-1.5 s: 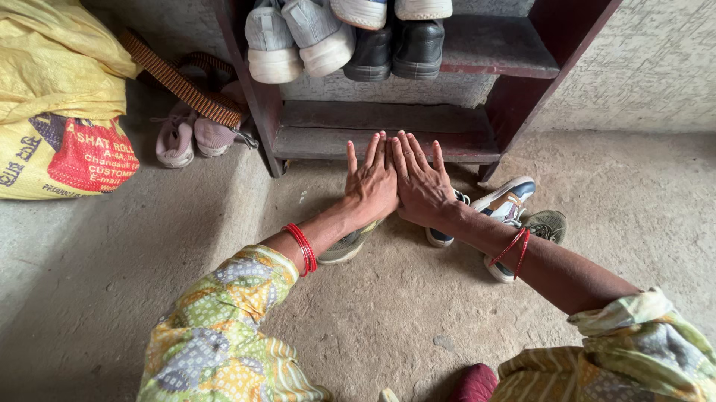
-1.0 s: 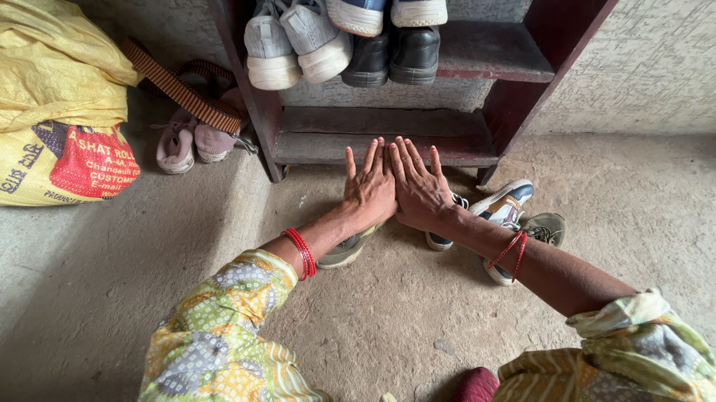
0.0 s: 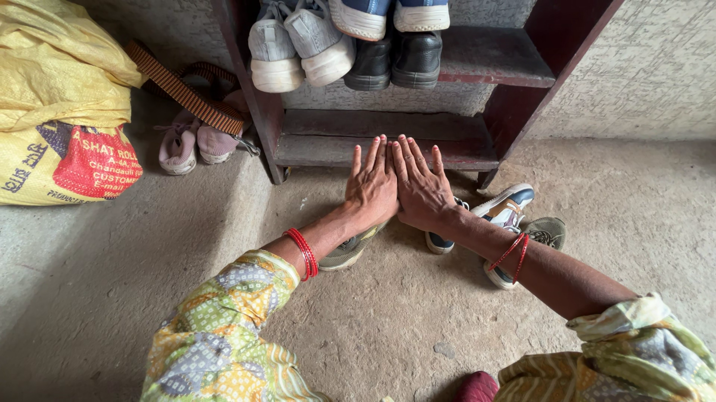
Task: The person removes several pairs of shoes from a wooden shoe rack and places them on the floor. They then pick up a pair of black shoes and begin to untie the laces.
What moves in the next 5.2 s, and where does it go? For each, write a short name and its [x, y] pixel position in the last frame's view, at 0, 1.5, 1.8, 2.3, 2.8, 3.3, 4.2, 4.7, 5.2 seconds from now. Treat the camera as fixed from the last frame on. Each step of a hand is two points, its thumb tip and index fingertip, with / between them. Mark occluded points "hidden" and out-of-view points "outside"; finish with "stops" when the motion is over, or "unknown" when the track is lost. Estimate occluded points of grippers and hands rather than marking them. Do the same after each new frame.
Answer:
blue sneaker: [359, 18] outside outside [482, 105] [462, 227] [447, 253] [435, 279] [422, 284] [422, 284]
blue sneaker: [422, 15] outside [508, 20] [539, 132] [507, 263] [486, 292] [478, 314] [463, 320] [463, 320]
left hand: [394, 191]/[389, 143] outside [457, 34]/[469, 8] [482, 167]/[494, 154] [450, 258]/[462, 253] [405, 295]/[416, 293] [396, 318]/[415, 315] [424, 212]/[433, 183] [408, 72]/[415, 28]
right hand: [399, 206]/[398, 143] [460, 6]/outside [498, 63]/[524, 43] [519, 200]/[532, 172] [465, 277]/[474, 266] [419, 316]/[427, 305] [422, 334]/[424, 318] [429, 219]/[439, 178] [426, 89]/[437, 36]

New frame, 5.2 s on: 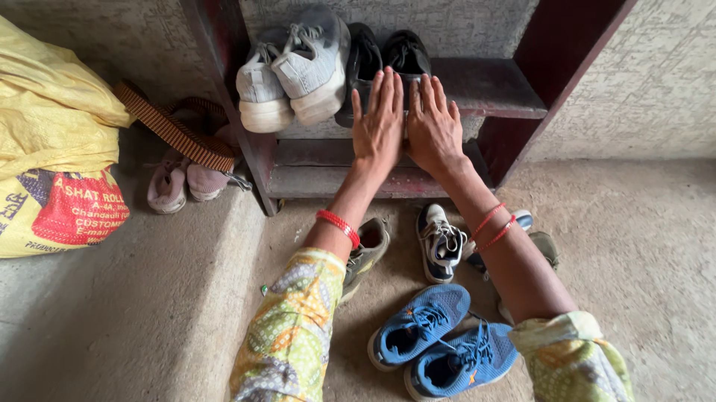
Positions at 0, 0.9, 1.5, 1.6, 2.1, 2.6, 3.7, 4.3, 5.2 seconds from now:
black shoe with orange tag: [361, 61] [363, 61] [433, 107] [456, 114] [534, 191] [597, 209] [578, 204] [561, 208] [561, 208]
black lace-up shoe: [407, 56] [409, 68] [496, 112] [519, 125] [592, 202] [651, 226] [617, 221] [600, 222] [600, 222]
light grey sneaker: [312, 67] [312, 67] [348, 142] [345, 162] [332, 260] [298, 327] stops
left hand: [390, 116]/[394, 73] [370, 102]/[373, 90] [432, 160]/[449, 145] [455, 175]/[468, 164] [539, 254]/[551, 246] [597, 260]/[608, 255] [589, 243]/[598, 233] [575, 227]/[593, 201] [449, 160]/[460, 119]
right hand: [409, 133]/[417, 82] [403, 145]/[410, 106] [479, 199]/[487, 158] [499, 218]/[510, 175] [564, 287]/[578, 250] [617, 291]/[634, 261] [594, 263]/[610, 249] [585, 233]/[601, 204] [459, 175]/[471, 116]

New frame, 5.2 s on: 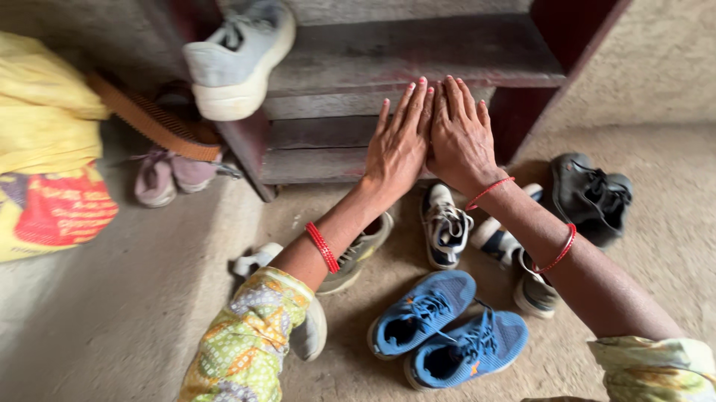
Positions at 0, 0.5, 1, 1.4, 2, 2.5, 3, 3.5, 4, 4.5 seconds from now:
dark grey lace-up shoe: hidden hidden hidden outside outside [454, 15] [535, 112] [618, 209] [596, 273] [575, 262]
dark grey lace-up shoe: hidden hidden outside outside outside [563, 31] [615, 134] [682, 252] [647, 308] [612, 292]
left hand: [420, 137]/[428, 91] outside outside outside outside [480, 87]/[478, 82] [571, 186]/[573, 184] [651, 257]/[656, 254] [615, 301]/[621, 300] [621, 300]/[641, 280]
right hand: [432, 152]/[441, 87] [320, 12]/outside outside outside [343, 12]/outside [505, 130]/[540, 110] [586, 218]/[623, 204] [651, 291]/[689, 291] [617, 324]/[647, 329] [615, 318]/[656, 291]

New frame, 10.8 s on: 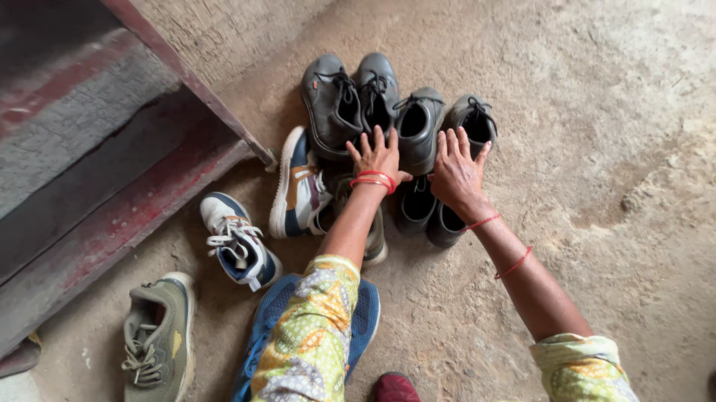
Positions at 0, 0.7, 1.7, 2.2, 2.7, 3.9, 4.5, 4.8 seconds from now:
left hand: [410, 180]/[391, 126] [311, 113]/[305, 76] outside outside outside outside outside outside
right hand: [432, 179]/[444, 133] [326, 147]/[318, 80] outside unknown

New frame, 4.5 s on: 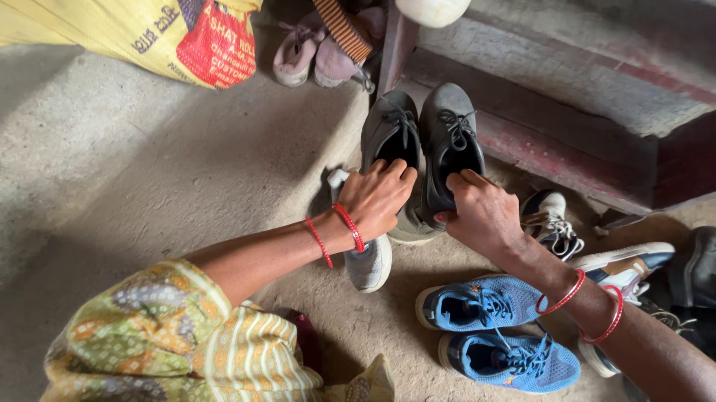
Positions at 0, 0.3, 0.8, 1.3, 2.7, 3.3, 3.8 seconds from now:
black leather shoe: [393, 140] [379, 152] [364, 168] [358, 174] [356, 156] stops
black leather shoe: [452, 143] [431, 153] [407, 169] [398, 169] [390, 212] stops
left hand: [382, 204]/[399, 181] [373, 212]/[390, 190] [372, 222]/[382, 206] [376, 222]/[381, 213] [390, 204]/[398, 171] [398, 175]/[399, 153] [434, 115]/[447, 65]
right hand: [441, 220]/[451, 186] [426, 226]/[435, 194] [411, 233]/[424, 208] [405, 232]/[415, 206] [398, 225]/[410, 170] [409, 187]/[417, 122] [439, 157]/[455, 63]

